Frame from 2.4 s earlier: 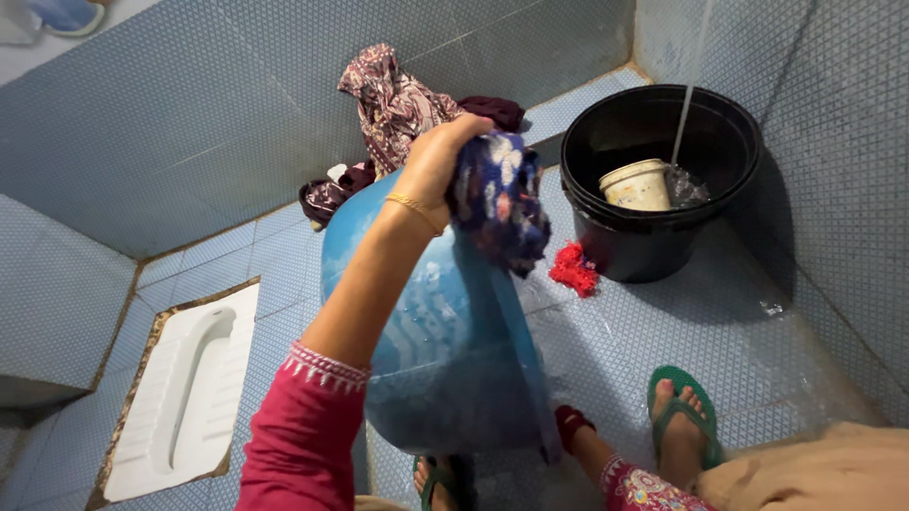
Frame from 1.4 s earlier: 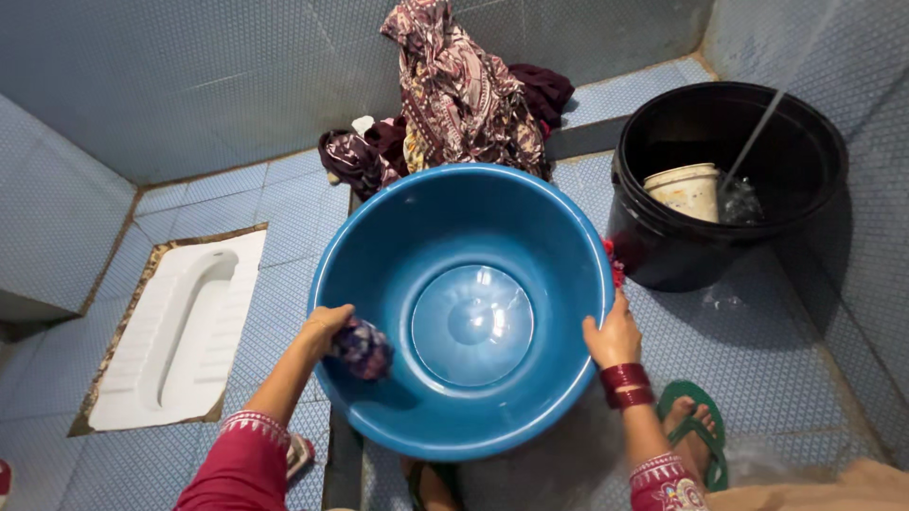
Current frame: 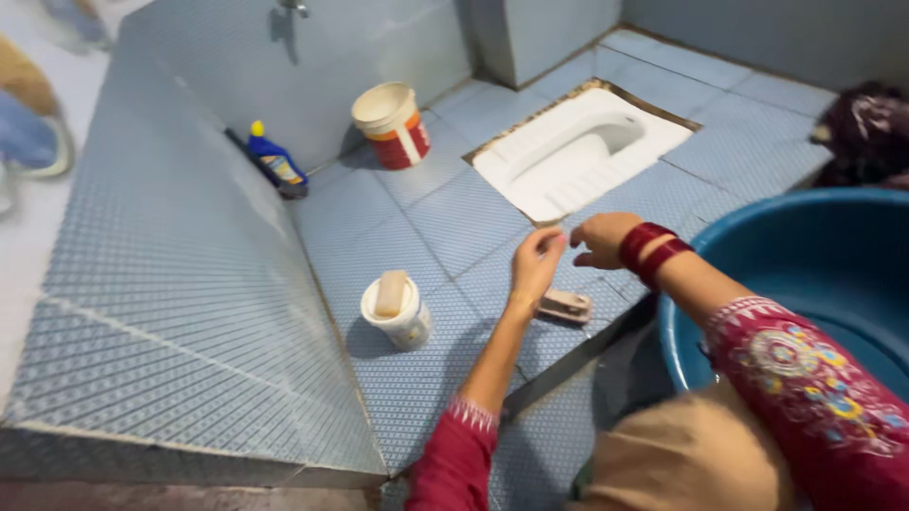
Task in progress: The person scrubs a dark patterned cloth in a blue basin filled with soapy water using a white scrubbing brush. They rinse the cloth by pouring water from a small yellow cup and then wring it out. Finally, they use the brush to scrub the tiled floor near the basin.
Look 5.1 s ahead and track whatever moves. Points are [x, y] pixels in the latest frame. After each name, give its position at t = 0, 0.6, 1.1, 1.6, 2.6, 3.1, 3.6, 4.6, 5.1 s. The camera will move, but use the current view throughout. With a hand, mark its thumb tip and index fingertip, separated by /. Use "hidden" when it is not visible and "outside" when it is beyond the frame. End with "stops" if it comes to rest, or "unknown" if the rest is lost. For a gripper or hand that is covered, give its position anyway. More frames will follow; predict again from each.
white tub with soap bar: [396, 309] [393, 301] [387, 304] [420, 300] outside outside outside stops
scrubbing brush: [564, 307] [552, 301] [542, 297] [552, 309] outside outside outside outside outside
left hand: [560, 238]/[561, 234] [366, 295]/[374, 304] [364, 308]/[376, 317] [394, 303]/[406, 313] outside outside outside unknown
right hand: [575, 258]/[574, 239] [496, 297]/[499, 290] [550, 308]/[556, 290] [558, 315]/[575, 312] outside outside outside unknown

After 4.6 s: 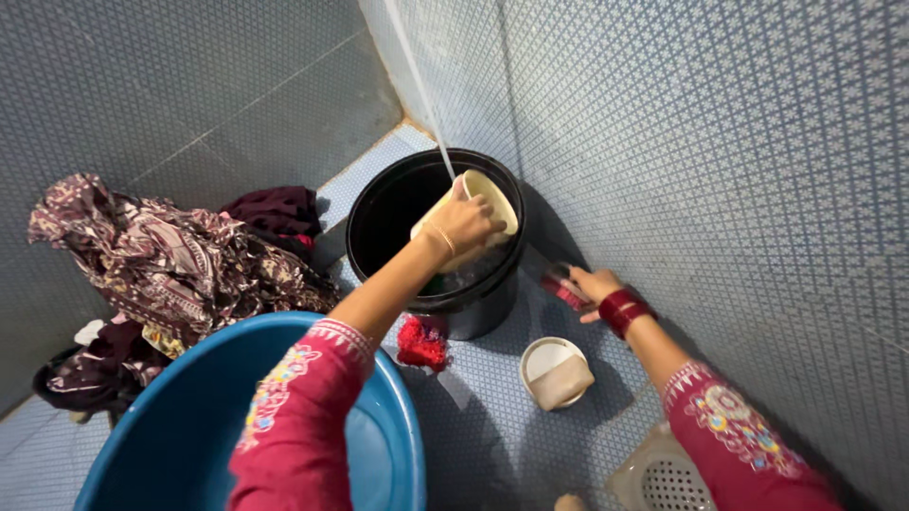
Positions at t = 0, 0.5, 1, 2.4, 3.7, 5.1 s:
scrubbing brush: [567, 288] [549, 235] [563, 238] [627, 336] [681, 405] [764, 464]
pale yellow cup: [469, 216] [458, 180] [472, 180] [474, 202] [616, 501] [612, 437]
left hand: [489, 240]/[501, 229] [520, 202]/[513, 185] [551, 225]/[539, 204] [469, 228]/[491, 214] [677, 501]/[688, 480] [671, 429]/[689, 420]
right hand: [570, 266]/[571, 284] [557, 227]/[559, 256] [568, 217]/[579, 255] [649, 318]/[633, 320] [678, 446]/[680, 399] [748, 464]/[758, 440]

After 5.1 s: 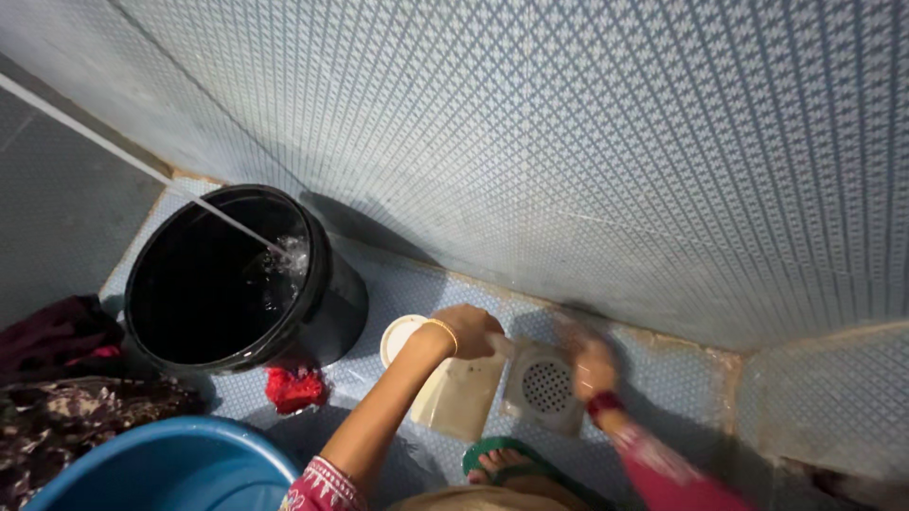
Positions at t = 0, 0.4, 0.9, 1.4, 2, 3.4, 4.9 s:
scrubbing brush: [574, 339] [615, 367] [571, 354] [679, 371] [513, 321] [460, 344] [531, 392]
pale yellow cup: [462, 386] [450, 388] [440, 391] [458, 393] [420, 334] [214, 277] [505, 477]
left hand: [490, 356]/[503, 341] [478, 360]/[489, 345] [467, 364]/[476, 350] [487, 368]/[499, 352] [424, 333]/[441, 298] [222, 279]/[203, 265] outside/[518, 505]
right hand: [565, 345]/[565, 325] [612, 394]/[602, 356] [580, 363]/[578, 342] [651, 383]/[692, 351] [513, 343]/[510, 306] [473, 356]/[455, 334] [545, 413]/[529, 387]

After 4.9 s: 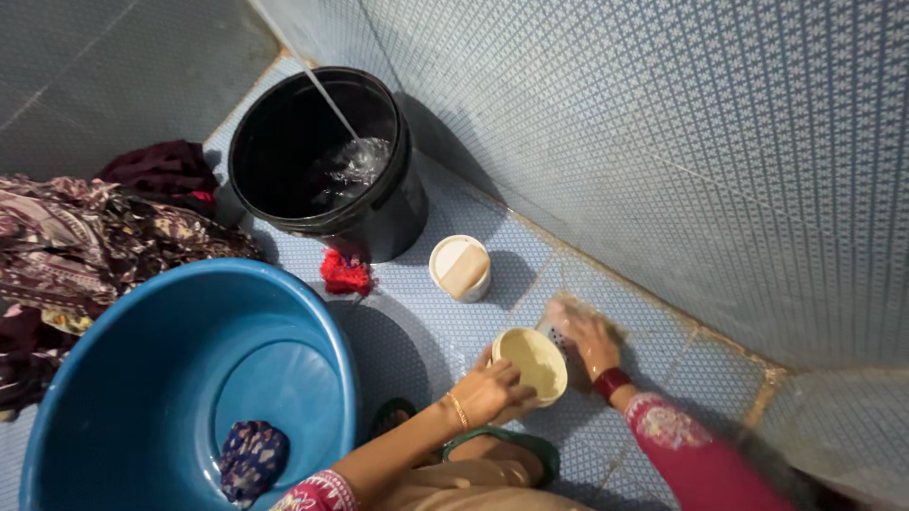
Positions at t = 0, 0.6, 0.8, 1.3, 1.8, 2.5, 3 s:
scrubbing brush: [567, 314] [588, 324] [581, 346] [632, 325] [608, 317] [561, 306] [562, 323]
pale yellow cup: [525, 369] [532, 364] [527, 374] [538, 384] [539, 386] [528, 388] [505, 385]
left hand: [522, 408]/[531, 395] [531, 394]/[543, 384] [537, 405]/[546, 394] [536, 408]/[553, 399] [540, 411]/[555, 402] [536, 407]/[548, 396] [530, 404]/[537, 399]
right hand: [576, 336]/[566, 309] [591, 344]/[573, 320] [589, 354]/[570, 327] [623, 333]/[611, 315] [606, 327]/[591, 299] [557, 331]/[556, 309] [566, 345]/[549, 322]

